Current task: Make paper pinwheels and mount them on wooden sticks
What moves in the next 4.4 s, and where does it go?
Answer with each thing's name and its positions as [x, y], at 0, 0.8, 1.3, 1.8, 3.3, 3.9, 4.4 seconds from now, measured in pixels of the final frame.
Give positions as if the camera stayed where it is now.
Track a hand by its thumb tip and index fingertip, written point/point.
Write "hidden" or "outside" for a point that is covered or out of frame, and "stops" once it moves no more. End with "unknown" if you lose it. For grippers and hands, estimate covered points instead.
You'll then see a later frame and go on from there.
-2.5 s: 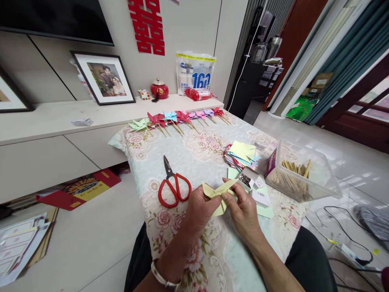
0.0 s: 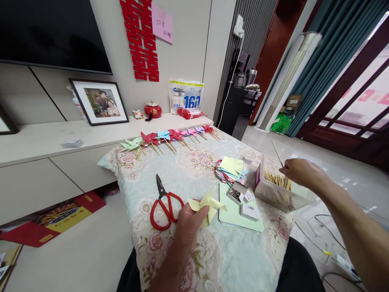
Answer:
yellow paper pinwheel: [207, 204] [209, 206] [214, 212] [213, 251] [229, 254] [234, 252] [235, 250]
left hand: [210, 205]/[205, 203] [211, 206]/[206, 204] [215, 212]/[212, 212] unknown

